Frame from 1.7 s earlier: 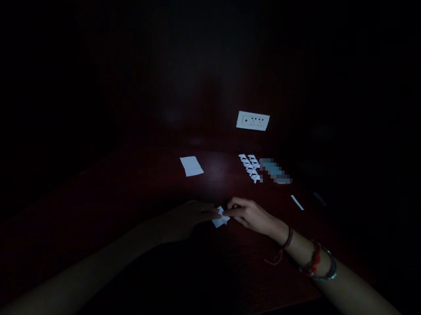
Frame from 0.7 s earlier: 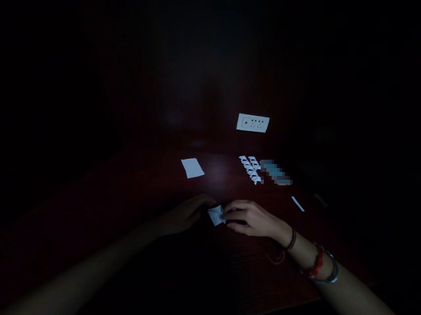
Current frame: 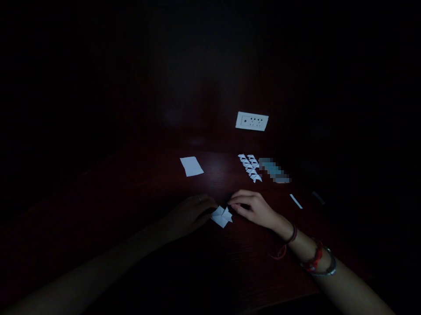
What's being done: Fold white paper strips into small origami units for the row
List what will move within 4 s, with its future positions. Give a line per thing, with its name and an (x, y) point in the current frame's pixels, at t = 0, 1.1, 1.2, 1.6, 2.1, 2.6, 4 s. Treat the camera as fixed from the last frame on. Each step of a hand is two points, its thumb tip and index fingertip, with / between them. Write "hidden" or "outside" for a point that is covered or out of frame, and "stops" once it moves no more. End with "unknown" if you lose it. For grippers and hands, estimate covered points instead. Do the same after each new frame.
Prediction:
left hand: (211, 215)/(220, 209) (212, 222)/(223, 218) (211, 222)/(223, 218) (210, 226)/(225, 221) (208, 222)/(225, 219) (206, 221)/(225, 220) (206, 218)/(225, 218)
right hand: (235, 207)/(228, 207) (231, 222)/(227, 222) (232, 221)/(228, 222) (233, 216)/(233, 219) (233, 215)/(233, 217) (231, 215)/(233, 217) (238, 216)/(230, 219)

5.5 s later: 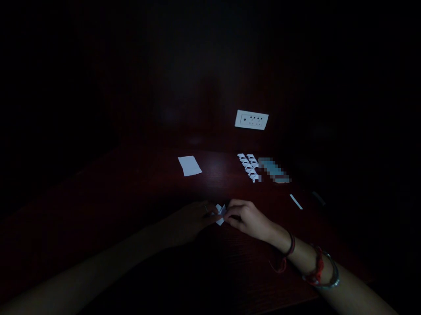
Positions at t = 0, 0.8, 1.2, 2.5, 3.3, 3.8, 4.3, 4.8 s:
small folded white origami unit: (220, 214) (220, 214) (220, 214) (215, 222) (216, 212) (219, 217) stops
left hand: (205, 224)/(224, 219) (204, 222)/(223, 217) (204, 222)/(222, 217) (206, 212)/(217, 208) (207, 213)/(214, 211) (210, 223)/(218, 215) (205, 225)/(220, 220) (198, 226)/(221, 223)
right hand: (228, 220)/(223, 222) (230, 220)/(224, 221) (231, 221)/(227, 221) (226, 227)/(218, 216) (225, 214)/(219, 209) (223, 219)/(218, 214) (226, 227)/(222, 223) (223, 223)/(220, 222)

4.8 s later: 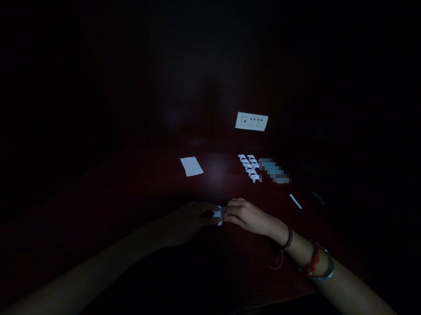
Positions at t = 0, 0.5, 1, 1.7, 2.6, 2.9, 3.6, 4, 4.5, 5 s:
right hand: (225, 220)/(223, 220) (224, 216)/(223, 215) (226, 216)/(225, 218) (233, 224)/(222, 224) (235, 221)/(224, 222) (234, 219)/(223, 219) (232, 222)/(224, 217) (231, 222)/(225, 217) (229, 221)/(226, 218) (227, 213)/(226, 214)

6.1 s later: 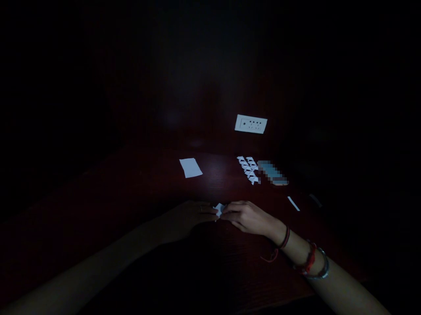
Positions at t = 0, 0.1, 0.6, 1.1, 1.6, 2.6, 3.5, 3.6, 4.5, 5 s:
small folded white origami unit: (219, 211) (219, 211) (220, 211) (222, 213) (229, 217) (227, 218) (226, 218) (226, 218) (224, 213) (223, 207)
left hand: (197, 221)/(220, 219) (197, 222)/(219, 218) (197, 222)/(219, 219) (197, 222)/(219, 221) (202, 227)/(224, 223) (204, 227)/(224, 222) (206, 225)/(225, 222) (207, 225)/(225, 222) (204, 222)/(224, 219) (200, 207)/(214, 196)
right hand: (230, 221)/(220, 220) (230, 221)/(219, 220) (231, 222)/(224, 222) (233, 205)/(225, 202) (227, 211)/(222, 204) (229, 216)/(224, 218) (232, 217)/(225, 215) (232, 217)/(226, 216) (229, 217)/(222, 210) (229, 211)/(221, 200)

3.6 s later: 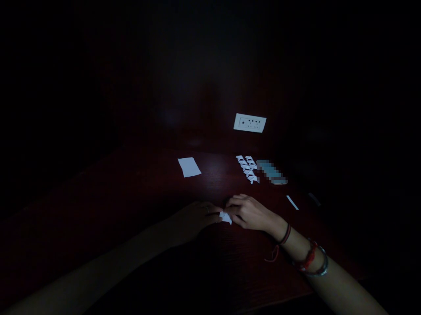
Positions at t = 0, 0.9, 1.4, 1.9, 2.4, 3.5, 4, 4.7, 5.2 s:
small folded white origami unit: (226, 217) (225, 212) (224, 207) (225, 204) (223, 197) (242, 192) (260, 170) (255, 172) (254, 172)
left hand: (207, 224)/(224, 221) (203, 221)/(223, 218) (199, 206)/(213, 195) (197, 204)/(207, 196) (193, 201)/(199, 192) (218, 192)/(222, 187) unknown
right hand: (231, 216)/(225, 215) (228, 216)/(222, 209) (228, 209)/(220, 199) (226, 202)/(216, 203) (222, 205)/(217, 182) (250, 198)/(245, 188) (271, 170)/(264, 164) (265, 170)/(260, 165) (226, 171)/(222, 168)

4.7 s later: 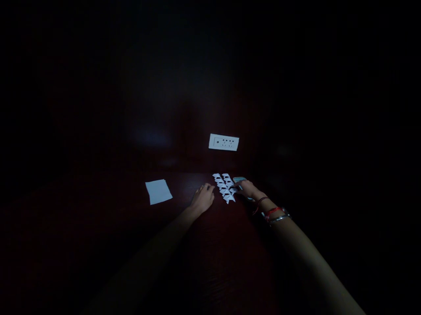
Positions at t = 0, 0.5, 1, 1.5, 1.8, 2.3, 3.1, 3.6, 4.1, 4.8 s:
white rectangular paper sheet: (159, 192) (159, 192) (152, 194) (151, 193) (167, 211) (195, 244) (196, 241) (201, 244) (201, 247) (201, 248)
right hand: (239, 192)/(234, 187) (196, 200)/(191, 196) (138, 208)/(136, 207) (141, 197)/(141, 198) (162, 229)/(160, 230) (189, 240)/(188, 223) (195, 226)/(196, 215) (197, 231)/(190, 227) (195, 241)/(184, 245) (193, 246)/(183, 248)

